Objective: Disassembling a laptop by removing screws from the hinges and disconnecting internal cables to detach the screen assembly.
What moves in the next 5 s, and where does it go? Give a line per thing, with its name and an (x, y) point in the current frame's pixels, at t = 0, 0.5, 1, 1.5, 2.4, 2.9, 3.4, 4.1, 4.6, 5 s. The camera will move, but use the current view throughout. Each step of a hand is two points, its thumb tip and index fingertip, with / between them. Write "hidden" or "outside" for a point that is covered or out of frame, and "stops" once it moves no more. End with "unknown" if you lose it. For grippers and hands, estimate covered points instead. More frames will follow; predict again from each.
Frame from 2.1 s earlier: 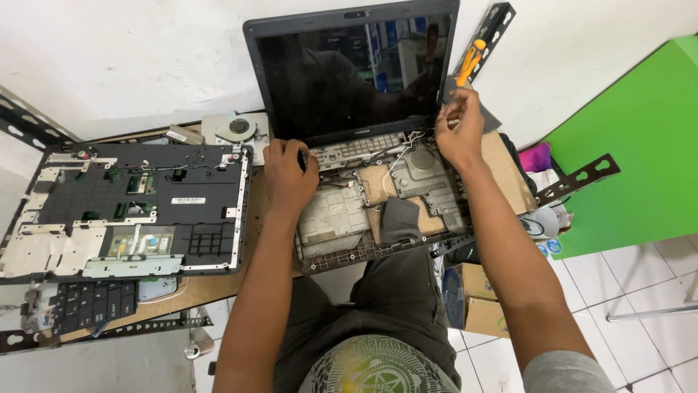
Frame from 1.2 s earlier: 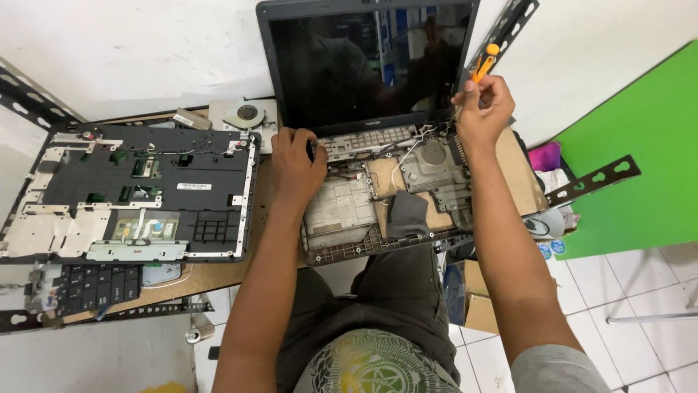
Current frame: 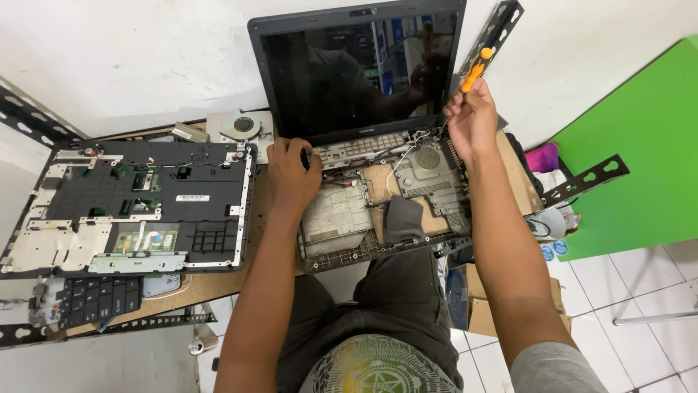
right hand: (469, 82)/(465, 84) (472, 85)/(476, 85) (476, 82)/(469, 87) (478, 83)/(468, 85) (451, 92)/(459, 94) (458, 90)/(459, 91) (452, 97)/(460, 94) (456, 101)/(461, 93) (449, 102)/(459, 103) (447, 101)/(451, 100)

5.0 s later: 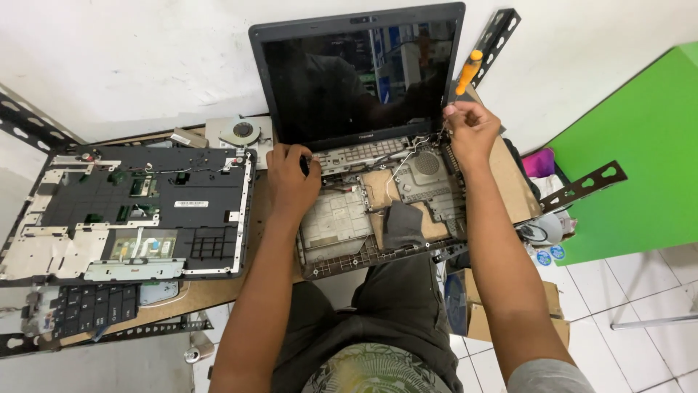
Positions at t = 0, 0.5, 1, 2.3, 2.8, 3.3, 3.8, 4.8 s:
orange and black screwdriver: (464, 82) (478, 81) (488, 79) (548, 86) (493, 93) (491, 98) (485, 95) (469, 95)
right hand: (446, 107)/(450, 106) (463, 105)/(454, 101) (468, 102)/(462, 100) (526, 110)/(523, 109) (475, 115)/(466, 113) (474, 116)/(466, 113) (467, 115)/(461, 114) (447, 117)/(449, 123)

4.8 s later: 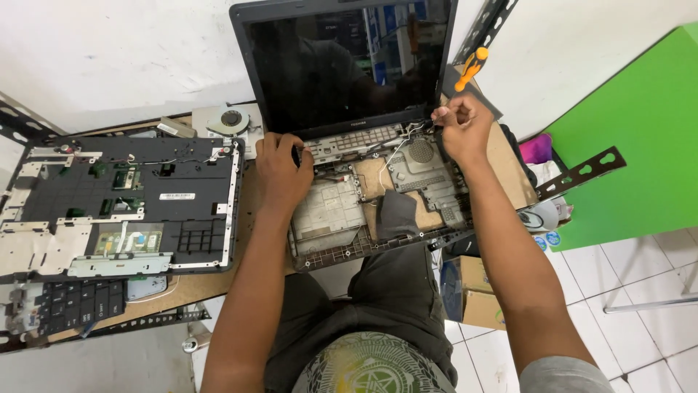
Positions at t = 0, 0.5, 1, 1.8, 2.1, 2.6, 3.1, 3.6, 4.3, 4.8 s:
orange and black screwdriver: (465, 80) (466, 79) (470, 75) (477, 82) (494, 92) (481, 88) (484, 89) (484, 88) (465, 69) (466, 68)
right hand: (442, 103)/(444, 109) (443, 103)/(443, 109) (449, 104)/(479, 71) (466, 93)/(477, 84) (487, 94)/(482, 79) (479, 95)/(463, 89) (481, 97)/(464, 92) (481, 96)/(464, 92) (465, 77)/(456, 78) (463, 76)/(462, 71)

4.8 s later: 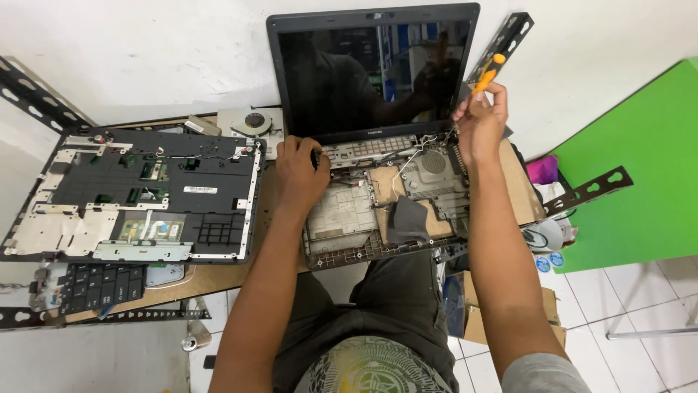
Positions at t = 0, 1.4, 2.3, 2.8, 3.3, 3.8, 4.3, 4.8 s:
right hand: (479, 91)/(478, 87) (482, 93)/(475, 89) (484, 95)/(467, 91) (481, 98)/(466, 92) (462, 100)/(462, 108) (480, 97)/(475, 100) (471, 97)/(467, 102) (472, 97)/(468, 103)

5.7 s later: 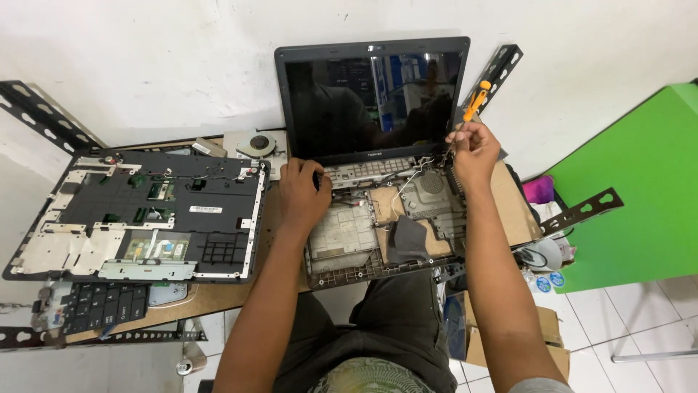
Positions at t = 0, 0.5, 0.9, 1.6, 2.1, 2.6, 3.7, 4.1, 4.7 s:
orange and black screwdriver: (471, 110) (464, 109) (470, 109) (468, 111) (463, 107) (469, 110) (478, 113) (484, 110) (509, 106)
right hand: (460, 132)/(457, 128) (448, 137)/(456, 134) (457, 137)/(451, 133) (451, 139)/(453, 141) (448, 145)/(447, 133) (450, 148)/(447, 140) (453, 149)/(449, 145) (456, 148)/(451, 141) (470, 140)/(468, 133)

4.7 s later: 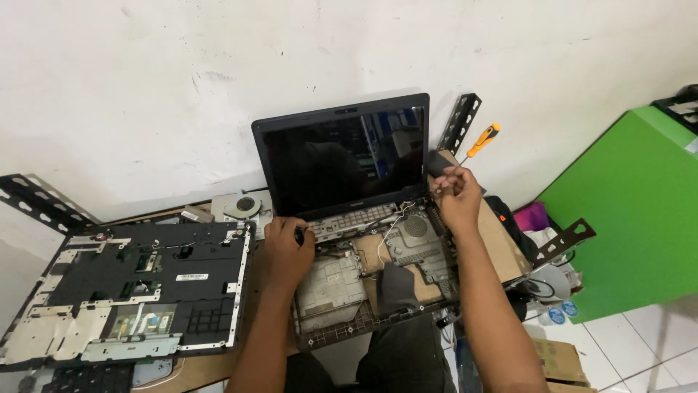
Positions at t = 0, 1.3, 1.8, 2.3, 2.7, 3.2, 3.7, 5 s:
orange and black screwdriver: (477, 147) (501, 154) (506, 157) (504, 154) (503, 151) (510, 153) (499, 152) (312, 184)
left hand: (309, 231)/(308, 230) (307, 229)/(306, 228) (308, 229)/(305, 229) (308, 230)/(305, 229) (307, 231)/(306, 228) (307, 230)/(305, 230) (295, 226)/(300, 225) (250, 225)/(269, 211)
right hand: (446, 181)/(443, 175) (470, 183)/(469, 175) (469, 183)/(471, 177) (469, 182)/(469, 177) (468, 182)/(470, 177) (473, 181)/(476, 176) (453, 169)/(458, 168) (301, 217)/(297, 216)

